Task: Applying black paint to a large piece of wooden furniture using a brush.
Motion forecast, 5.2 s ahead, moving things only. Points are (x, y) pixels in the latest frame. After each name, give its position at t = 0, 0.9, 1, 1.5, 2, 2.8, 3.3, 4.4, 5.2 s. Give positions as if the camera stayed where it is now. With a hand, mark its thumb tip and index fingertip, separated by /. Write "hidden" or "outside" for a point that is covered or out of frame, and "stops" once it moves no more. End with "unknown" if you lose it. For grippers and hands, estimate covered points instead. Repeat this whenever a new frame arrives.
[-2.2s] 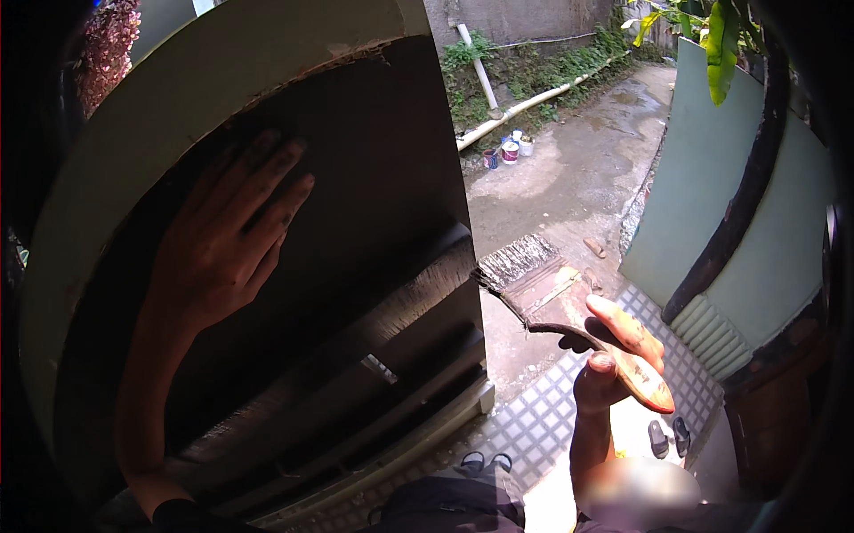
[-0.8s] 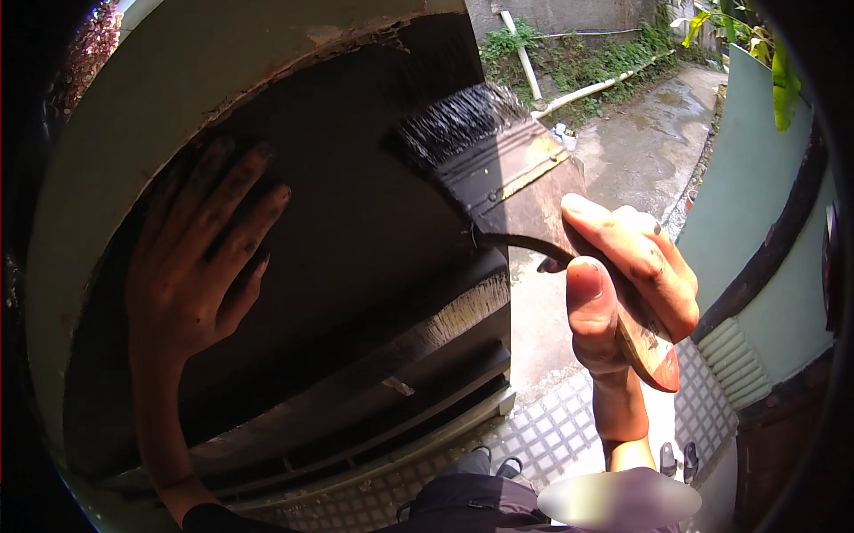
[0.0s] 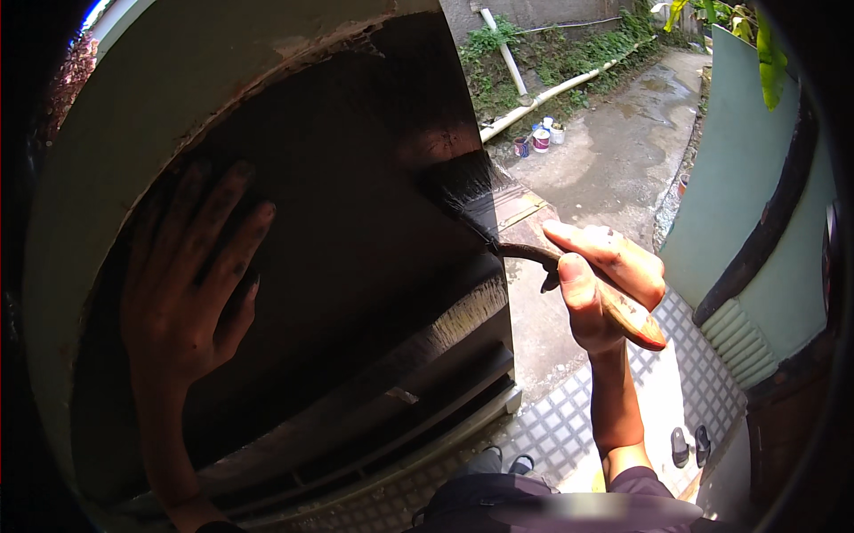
wide paintbrush with red-tipped wooden handle: (527, 233) (558, 200) (583, 173) (583, 213) (567, 228) (548, 265) (513, 280) (524, 97) (508, 203)
right hand: (567, 254)/(561, 213) (606, 215)/(590, 179) (627, 202)/(611, 156) (597, 248)/(601, 208) (573, 266)/(577, 235) (571, 286)/(567, 252) (539, 306)/(538, 270) (566, 135)/(546, 86) (552, 267)/(535, 194)

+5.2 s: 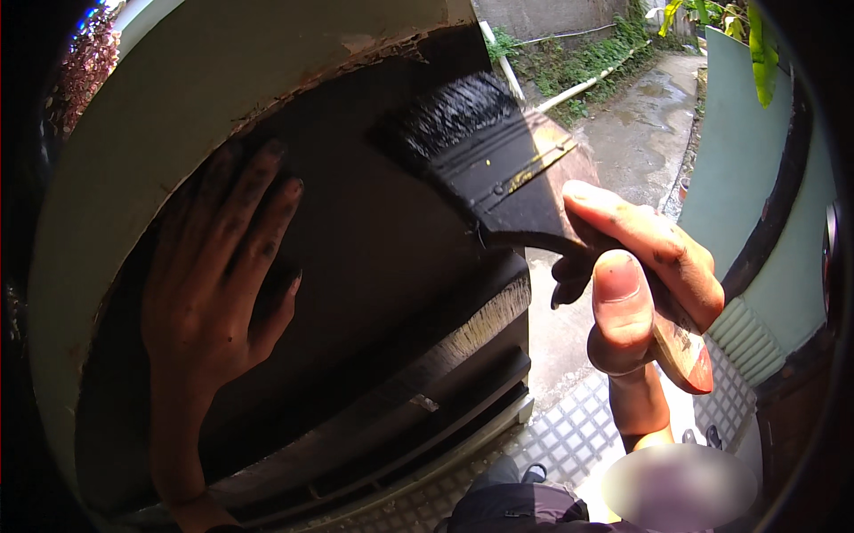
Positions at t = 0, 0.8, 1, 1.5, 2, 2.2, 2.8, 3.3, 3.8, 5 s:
wide paintbrush with red-tipped wooden handle: (540, 207) (524, 294) (455, 175) (450, 185) (534, 206) (552, 194) (439, 203) (432, 180) (444, 201) (523, 251)
left hand: (266, 275)/(287, 192) (262, 277)/(282, 197) (250, 284)/(261, 205) (249, 277)/(258, 206) (246, 273)/(261, 203) (249, 269)/(266, 196) (242, 280)/(261, 204) (244, 276)/(263, 203) (237, 281)/(250, 212) (238, 267)/(255, 204)
right hand: (582, 260)/(561, 198) (548, 306)/(529, 279) (500, 239)/(471, 190) (501, 233)/(477, 189) (558, 279)/(578, 179) (556, 265)/(593, 176) (493, 273)/(440, 257) (493, 264)/(448, 242) (507, 286)/(472, 261) (570, 313)/(548, 279)

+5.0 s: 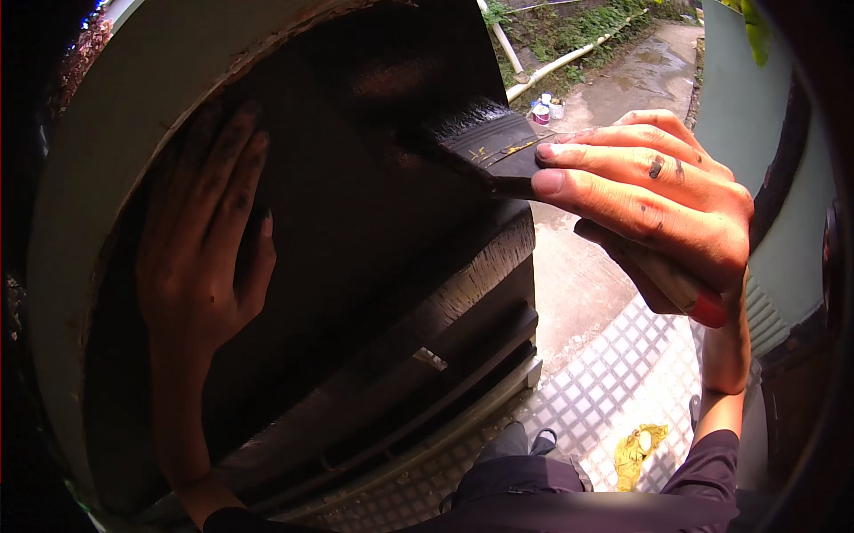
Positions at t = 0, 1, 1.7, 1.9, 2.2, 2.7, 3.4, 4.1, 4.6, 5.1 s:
wide paintbrush with red-tipped wooden handle: (527, 167) (517, 253) (558, 209) (544, 172) (560, 183) (501, 197) (538, 224) (560, 202) (574, 217) (501, 272)
left hand: (241, 213)/(258, 146) (232, 213)/(248, 152) stops
right hand: (580, 232)/(555, 191) (552, 289)/(526, 260) (597, 242)/(577, 204) (591, 224)/(576, 189) (587, 232)/(571, 194) (549, 255)/(528, 221) (580, 265)/(561, 221) (600, 227)/(568, 189) (617, 258)/(598, 209) (545, 314)/(524, 285)

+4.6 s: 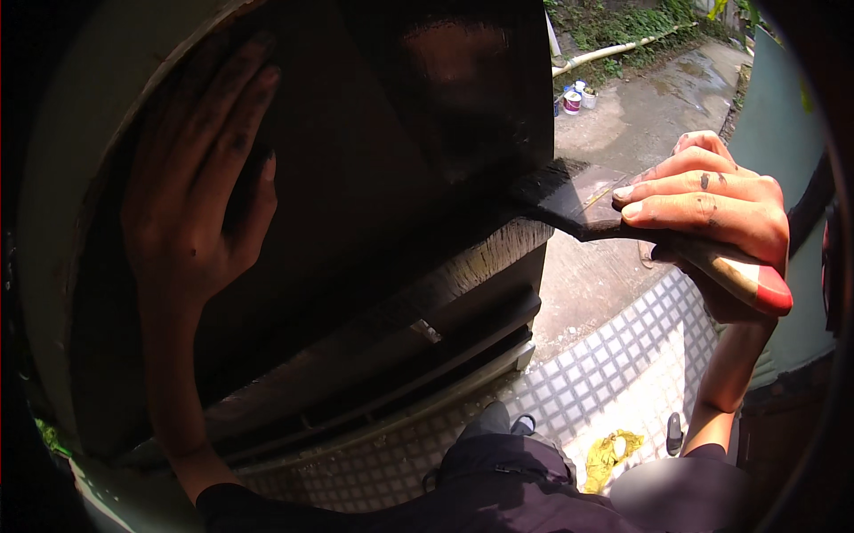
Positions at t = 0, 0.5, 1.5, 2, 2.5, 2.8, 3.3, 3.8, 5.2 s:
wide paintbrush with red-tipped wooden handle: (617, 213) (527, 257) (569, 177) (528, 227) (528, 246) (545, 119) (410, 116) (388, 105) (463, 256)
left hand: (246, 142)/(270, 77) (239, 149)/(263, 84) (244, 142)/(274, 77) (249, 151)/(280, 87) (253, 147)/(280, 79) (258, 166)/(281, 94) (224, 291)/(192, 219) (214, 334)/(195, 278) (512, 327)/(500, 282)
right hand: (652, 269)/(644, 211) (565, 310)/(550, 275) (557, 182)/(513, 141) (565, 296)/(548, 251) (571, 301)/(548, 265) (592, 235)/(578, 176) (471, 220)/(430, 174) (474, 199)/(419, 148) (580, 357)/(559, 372)

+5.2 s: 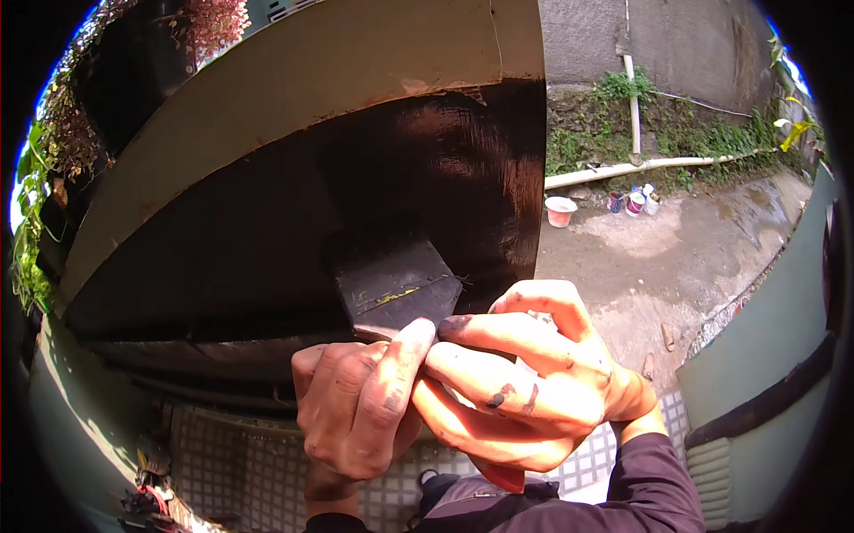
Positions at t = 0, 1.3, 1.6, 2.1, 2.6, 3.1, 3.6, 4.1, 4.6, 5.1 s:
wide paintbrush with red-tipped wooden handle: (407, 313) (330, 253) (348, 236) (342, 256) (361, 285) (390, 326) (391, 346) (405, 347) (421, 350) (408, 379)
left hand: (426, 365)/(414, 333) (303, 263)/(275, 263) (324, 240)/(287, 233) (332, 275)/(278, 255) (339, 285)/(315, 270) (379, 311)/(353, 300) (380, 326)/(360, 319) (391, 337)/(373, 325) (412, 332)/(393, 325) (399, 341)/(395, 342)
right hand: (458, 402)/(428, 396) (535, 244)/(543, 226) (535, 244)/(536, 235) (538, 244)/(525, 245) (505, 257)/(531, 232) (516, 236)/(532, 221) (524, 236)/(535, 223) (530, 235)/(533, 224) (519, 238)/(529, 225) (520, 237)/(533, 222)

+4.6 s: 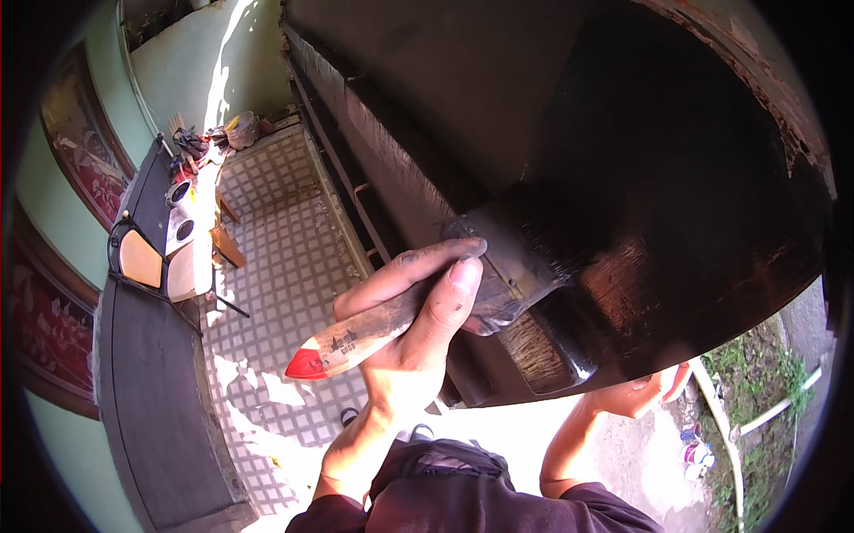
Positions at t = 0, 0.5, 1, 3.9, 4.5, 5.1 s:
wide paintbrush with red-tipped wooden handle: (454, 286) (411, 290) (419, 214) (433, 122) (397, 200) (414, 105)
left hand: (469, 264)/(467, 239) (451, 255)/(450, 252) (467, 166)/(470, 166) (440, 104)/(437, 105) (431, 168)/(432, 175) (392, 86)/(407, 88)
right hand: (639, 343)/(658, 347) (640, 344)/(661, 350) (633, 353)/(651, 354) (616, 334)/(652, 353) (608, 329)/(653, 352) (602, 344)/(627, 356)

